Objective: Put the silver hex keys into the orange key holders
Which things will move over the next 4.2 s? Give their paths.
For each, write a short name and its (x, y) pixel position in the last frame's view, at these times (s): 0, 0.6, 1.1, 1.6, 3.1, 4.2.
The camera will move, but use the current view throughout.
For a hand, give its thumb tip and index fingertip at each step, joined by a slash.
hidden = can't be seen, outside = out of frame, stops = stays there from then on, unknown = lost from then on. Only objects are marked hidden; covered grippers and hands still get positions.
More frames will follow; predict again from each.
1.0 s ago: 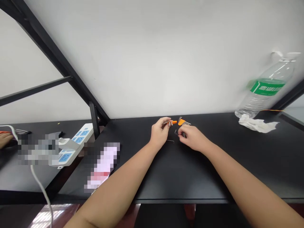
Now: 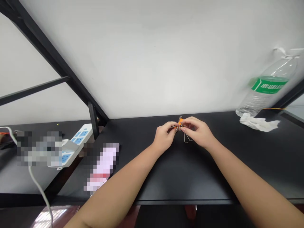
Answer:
silver hex key: (188, 137) (185, 139) (184, 140) (183, 127) (183, 126) (180, 129)
left hand: (176, 129)/(179, 126) (173, 126)/(175, 123) (171, 124)/(177, 124) (172, 125)/(174, 125) (176, 130)/(180, 127) (177, 130)/(178, 121)
right hand: (182, 128)/(179, 124) (183, 131)/(174, 123) (188, 142)/(188, 145) (185, 134)/(187, 132) (185, 122)/(186, 126) (180, 125)/(181, 129)

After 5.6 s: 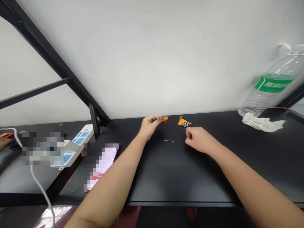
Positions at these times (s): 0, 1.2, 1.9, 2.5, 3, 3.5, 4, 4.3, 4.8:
orange hex key holder: (164, 119) (170, 122) (178, 134) (179, 134) (172, 131) (167, 125) (164, 125) (168, 129) (169, 128)
thin silver hex key: (186, 131) (187, 120) (179, 129) (180, 128) (173, 128) hidden hidden hidden hidden
smallest silver hex key: (169, 141) (169, 141) (169, 141) (169, 141) (169, 141) (169, 141) (171, 140) (171, 137) (179, 134)
left hand: (164, 118)/(163, 118) (169, 120)/(168, 122) (177, 132)/(178, 132) (179, 133)/(179, 133) (175, 128)/(174, 128) (172, 126)/(168, 122) (169, 125)/(165, 124) (172, 129)/(168, 129) (172, 130)/(169, 130)
right hand: (191, 140)/(192, 140) (190, 120)/(186, 121) (184, 125)/(180, 129) (184, 128)/(178, 131) (179, 132)/(172, 127) (173, 135)/(170, 123) (180, 142)/(178, 144) (178, 141)/(175, 140) (184, 141)/(183, 142)

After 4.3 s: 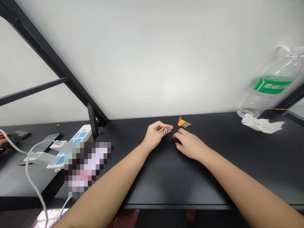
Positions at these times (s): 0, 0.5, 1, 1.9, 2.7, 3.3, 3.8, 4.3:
orange hex key holder: (168, 129) (170, 128) (169, 131) (171, 134) (159, 127) (156, 127) stops
orange hex key holder: (182, 122) (182, 122) (182, 122) (182, 122) (182, 132) (175, 140) (174, 138) (173, 137)
smallest silver hex key: (171, 137) (180, 134) (176, 131) hidden hidden hidden hidden hidden
left hand: (172, 129)/(168, 129) (172, 130)/(169, 130) (173, 132)/(173, 130) (176, 135)/(177, 135) (160, 126)/(159, 125) (178, 147)/(172, 140) (175, 142)/(172, 136) (175, 141)/(171, 134)
right hand: (178, 142)/(175, 140) (185, 141)/(184, 142) (182, 136)/(183, 138) (172, 131)/(184, 133) (184, 133)/(183, 131) (183, 141)/(179, 139) (181, 140)/(177, 138) (181, 139)/(176, 137)

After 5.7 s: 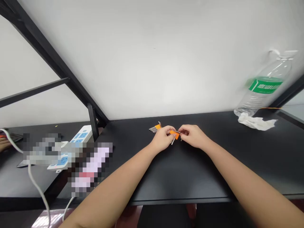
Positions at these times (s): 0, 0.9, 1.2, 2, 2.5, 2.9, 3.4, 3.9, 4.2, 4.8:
largest silver hex key: (175, 137) (184, 136) (185, 140) stops
silver hex key: hidden hidden hidden hidden hidden (177, 132) (181, 130) (181, 132) (182, 137) hidden
right hand: (182, 135)/(179, 135) (191, 133)/(184, 129) (189, 134)/(183, 133) (188, 130)/(184, 131) (191, 135)/(185, 135) (181, 135)/(177, 137) (186, 127)/(181, 126) (189, 138)/(182, 132) (188, 134)/(181, 133) (179, 133)/(176, 133)

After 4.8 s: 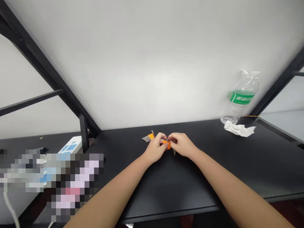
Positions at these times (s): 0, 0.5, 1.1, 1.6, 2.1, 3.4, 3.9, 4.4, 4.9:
silver hex key: (169, 141) (174, 142) (173, 141) (173, 145) hidden hidden hidden hidden hidden
right hand: (171, 144)/(168, 144) (179, 138)/(177, 138) (179, 139)/(177, 141) (179, 145)/(174, 145) (171, 142)/(169, 144) (172, 145)/(171, 149) (177, 138)/(176, 141) (178, 145)/(171, 142) (172, 145)/(168, 146)

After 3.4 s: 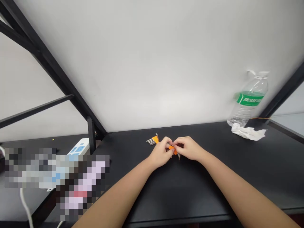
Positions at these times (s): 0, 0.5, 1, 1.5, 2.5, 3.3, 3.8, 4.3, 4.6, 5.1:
orange hex key holder: (173, 149) (172, 149) (172, 149) (171, 148) (171, 150) (171, 150) (171, 151) (172, 150) (172, 147) (170, 143)
right hand: (177, 147)/(176, 151) (181, 140)/(180, 143) (183, 147)/(175, 144) (176, 147)/(172, 148) (181, 142)/(175, 138) (182, 144)/(175, 144) (181, 144)/(173, 143) (180, 143)/(171, 142) (186, 141)/(178, 140) (190, 147)/(189, 147)

